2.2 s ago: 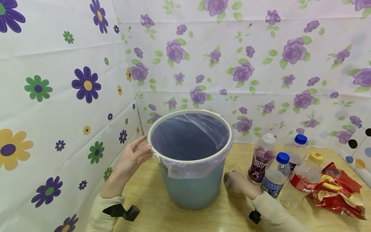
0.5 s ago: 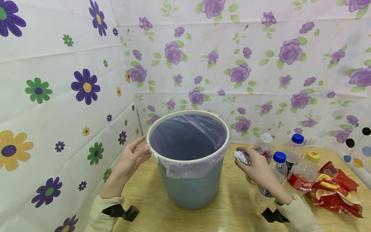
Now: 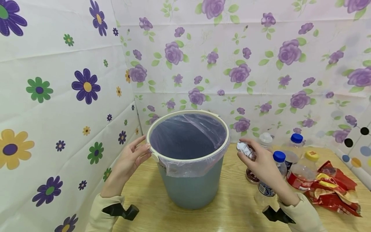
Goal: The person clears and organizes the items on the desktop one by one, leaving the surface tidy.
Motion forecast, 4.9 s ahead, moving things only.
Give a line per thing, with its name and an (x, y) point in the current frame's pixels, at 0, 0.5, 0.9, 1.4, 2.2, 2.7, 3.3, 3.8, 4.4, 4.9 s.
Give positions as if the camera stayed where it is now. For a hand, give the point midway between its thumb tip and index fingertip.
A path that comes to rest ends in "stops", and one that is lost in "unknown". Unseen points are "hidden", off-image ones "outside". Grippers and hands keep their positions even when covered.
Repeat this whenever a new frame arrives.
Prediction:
crumpled white paper ball: (245, 150) (245, 145) (245, 137) (241, 131) (226, 126) hidden hidden hidden hidden hidden
right hand: (235, 146) (236, 141) (237, 134) (233, 128) (218, 124) (214, 126) (242, 132) (260, 142) (270, 153) (265, 168)

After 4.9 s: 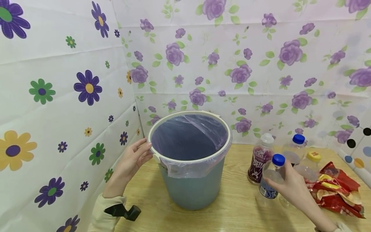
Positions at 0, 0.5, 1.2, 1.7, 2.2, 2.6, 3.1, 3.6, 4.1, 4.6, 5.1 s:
clear bottle with blue cap and blue label: (271, 180) (267, 177) (264, 168) (263, 162) (265, 152) (267, 147) (270, 140) (271, 132) (268, 126) (265, 120) (259, 115)
right hand: (266, 169) (264, 168) (263, 159) (264, 154) (267, 147) (270, 140) (275, 132) (277, 124) (274, 118) (270, 112) (264, 106)

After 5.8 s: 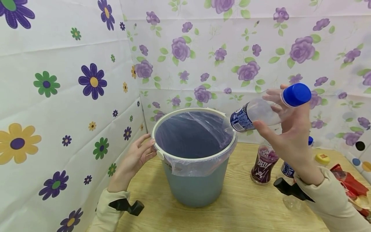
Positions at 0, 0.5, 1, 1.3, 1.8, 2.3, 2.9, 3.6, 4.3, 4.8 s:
clear bottle with blue cap and blue label: (257, 113) (242, 120) (228, 132) (196, 155) hidden hidden hidden hidden hidden hidden
right hand: (262, 104) (246, 107) (235, 118) (239, 118) (253, 121) (265, 126) (269, 133) (267, 139) (261, 148) (260, 145)

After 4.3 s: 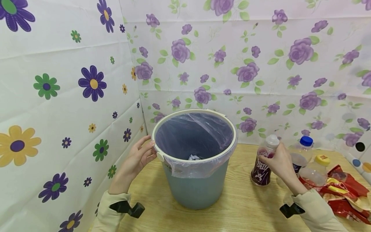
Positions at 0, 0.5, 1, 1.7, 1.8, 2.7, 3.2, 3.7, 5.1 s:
purple-label bottle with white cap: (264, 162) (262, 160) (261, 157) (262, 152) (262, 152) (267, 144) (271, 139) (276, 132) (272, 108)
right hand: (261, 149) (260, 146) (261, 143) (264, 140) (264, 139) (269, 133) (274, 128) (279, 123) (279, 97)

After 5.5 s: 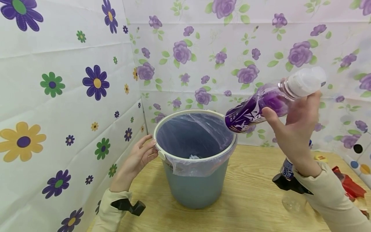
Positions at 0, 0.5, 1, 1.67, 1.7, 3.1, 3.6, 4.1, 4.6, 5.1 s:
purple-label bottle with white cap: (267, 103) (238, 117) (200, 152) stops
clear bottle with yellow cap and red label: (306, 182) (306, 182) (306, 182) (306, 182) (306, 182) (306, 182) (307, 182) (306, 182) (302, 177) (296, 169)
right hand: (275, 92) (244, 109) (249, 114) (272, 136) (273, 137) (313, 149) (307, 163) (304, 172) (299, 166) (296, 161)

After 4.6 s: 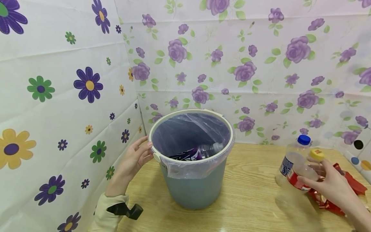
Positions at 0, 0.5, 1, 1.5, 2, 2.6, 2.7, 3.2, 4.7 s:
clear bottle with yellow cap and red label: (301, 177) (294, 168) (292, 160) (287, 155) (284, 150) (278, 137) (276, 132) (274, 119) (261, 99)
right hand: (298, 165) (295, 159) (294, 152) (290, 146) (289, 143) (285, 128) (284, 124) (285, 111) (279, 93)

